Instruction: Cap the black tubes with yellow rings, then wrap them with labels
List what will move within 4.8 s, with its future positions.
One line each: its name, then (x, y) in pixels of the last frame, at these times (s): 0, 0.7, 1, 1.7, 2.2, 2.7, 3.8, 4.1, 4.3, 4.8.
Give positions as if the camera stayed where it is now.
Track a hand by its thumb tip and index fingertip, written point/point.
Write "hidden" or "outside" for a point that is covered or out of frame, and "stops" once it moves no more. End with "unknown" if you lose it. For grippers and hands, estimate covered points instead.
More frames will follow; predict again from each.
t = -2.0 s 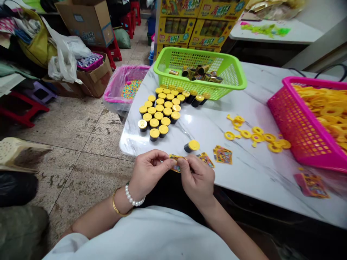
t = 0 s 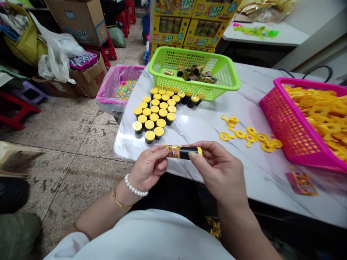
black tube with yellow cap: (190, 152) (192, 163) (182, 169) (182, 161) (181, 158) (182, 163) hidden hidden hidden hidden
colorful printed label sleeve: (172, 152) (176, 154) (170, 165) (178, 159) (177, 157) (177, 158) hidden hidden hidden hidden
colorful printed label sleeve: hidden hidden hidden hidden hidden hidden (194, 162) (183, 154) (182, 154) (161, 157)
left hand: (174, 149)/(168, 151) (175, 165)/(166, 143) (181, 174)/(176, 161) (193, 166)/(187, 154) (185, 161)/(183, 154) (188, 149)/(179, 159) (190, 159)/(181, 156) (187, 154)/(180, 154) (182, 157)/(173, 147) (161, 159)/(160, 159)
right hand: (188, 152)/(190, 148) (186, 169)/(193, 157) (187, 172)/(180, 161) (192, 168)/(189, 160) (184, 162)/(183, 154) (184, 167)/(186, 160) (199, 156)/(196, 157) (189, 153)/(191, 143) (185, 152)/(184, 163) (166, 160)/(164, 168)

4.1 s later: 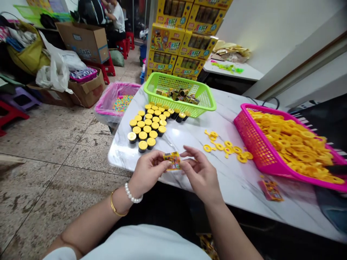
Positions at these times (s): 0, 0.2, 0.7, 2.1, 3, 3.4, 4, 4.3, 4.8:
black tube with yellow cap: (143, 147) (143, 147) (143, 147) (156, 161) (167, 157) (160, 160) (162, 161) (177, 156) (218, 125)
colorful printed label sleeve: (172, 161) (171, 161) (153, 163) (142, 158) (145, 159) (147, 158) (147, 158) (153, 153) (200, 131)
left hand: (175, 161)/(170, 162) (172, 164)/(164, 155) (154, 165)/(152, 165) (141, 154)/(139, 157) (143, 155)/(142, 158) (146, 155)/(144, 159) (145, 154)/(144, 159) (152, 148)/(149, 153) (197, 124)/(194, 126)
right hand: (178, 160)/(179, 152) (174, 160)/(174, 170) (157, 167)/(156, 174) (154, 161)/(156, 153) (166, 158)/(169, 152) (156, 164)/(164, 155) (156, 165)/(165, 156) (176, 155)/(180, 148) (225, 119)/(219, 118)

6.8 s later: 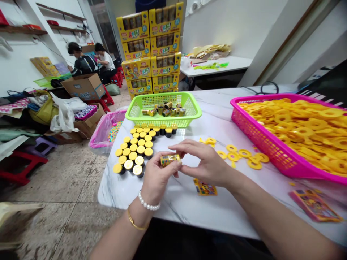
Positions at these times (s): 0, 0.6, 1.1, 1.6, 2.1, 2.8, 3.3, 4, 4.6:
black tube with yellow cap: (171, 160) (164, 165) (163, 179) hidden hidden hidden hidden hidden hidden
colorful printed label sleeve: (169, 160) (162, 165) (161, 178) hidden hidden hidden hidden hidden hidden
colorful printed label sleeve: hidden hidden hidden hidden (194, 186) (150, 192) (151, 198) (146, 202) (131, 206)
left hand: (181, 160)/(175, 154) (169, 164)/(166, 157) (157, 164)/(165, 175) (163, 177)/(168, 174) (160, 194)/(163, 195) (150, 193)/(150, 192) (135, 196)/(135, 184) (128, 204)/(131, 206) (117, 207)/(119, 207)
right hand: (180, 161)/(170, 149) (170, 167)/(171, 161) (169, 181)/(166, 173) (177, 123)/(179, 106) (198, 185)/(197, 184) (157, 199)/(147, 195) (146, 197)/(156, 205) (145, 199)/(147, 213) (135, 203)/(139, 214)

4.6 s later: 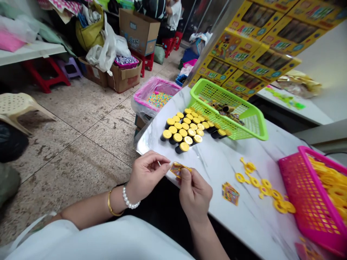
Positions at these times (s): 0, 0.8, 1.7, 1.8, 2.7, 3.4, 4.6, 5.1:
black tube with yellow cap: (183, 148) (183, 147) (191, 171) (190, 172) (189, 173) (185, 169) (192, 181) (193, 181)
colorful printed label sleeve: (179, 170) (171, 173) (177, 165) (176, 165) (178, 167) (183, 166) (189, 176) (193, 181)
left hand: (170, 165)/(169, 165) (173, 167)/(165, 167) (178, 161)/(170, 163) (177, 160)/(170, 163) (177, 163)/(171, 165) (197, 173)/(186, 165) (200, 173)/(188, 174) (201, 169)/(189, 175)
right hand: (182, 170)/(177, 179) (179, 147)/(188, 157) (194, 171)/(197, 168) (192, 174)/(197, 169) (189, 176)/(199, 170) (190, 182)/(196, 170) (199, 184)/(200, 178) (204, 180)/(198, 175)

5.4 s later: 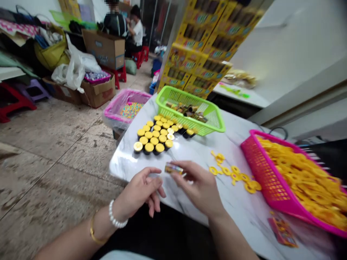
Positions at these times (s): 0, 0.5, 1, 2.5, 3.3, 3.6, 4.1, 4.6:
colorful printed label sleeve: hidden (207, 186) (189, 177) (143, 164) (138, 168) stops
left hand: (164, 174)/(162, 172) (167, 181)/(164, 182) (192, 192)/(182, 180) (142, 167)/(140, 168) (131, 167)/(130, 167) (137, 172)/(132, 170) (133, 171)/(129, 167) (137, 172)/(132, 174)
right hand: (174, 166)/(172, 160) (210, 183)/(210, 182) (198, 180)/(196, 181) (147, 163)/(148, 166) (144, 167)/(146, 172) (144, 168)/(145, 174) stops

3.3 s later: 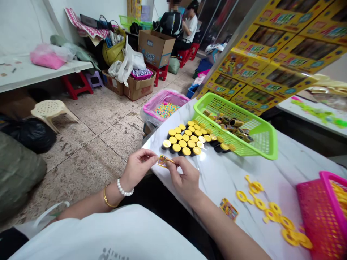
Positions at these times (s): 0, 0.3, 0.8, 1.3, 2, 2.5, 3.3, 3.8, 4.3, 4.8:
black tube with yellow cap: (185, 152) (185, 152) (185, 152) (185, 152) (186, 153) (195, 152) (189, 155) (177, 155) stops
colorful printed label sleeve: (164, 161) (165, 162) (165, 161) (164, 163) (164, 158) (180, 151) (178, 152) (173, 153) stops
left hand: (159, 158)/(157, 158) (163, 163)/(158, 161) (160, 162)/(156, 157) (162, 164)/(158, 164) (165, 154)/(158, 158) (180, 146)/(173, 149) (179, 148)/(173, 151) (190, 159)/(184, 154) (188, 153)/(180, 154) (184, 153)/(178, 151)
right hand: (170, 162)/(169, 167) (169, 163)/(168, 168) (168, 163)/(168, 168) (168, 163)/(167, 168) (186, 155)/(188, 155) (202, 153)/(197, 147) (188, 160)/(193, 152) (185, 162)/(182, 152) (181, 157)/(183, 156) (180, 159)/(181, 151)

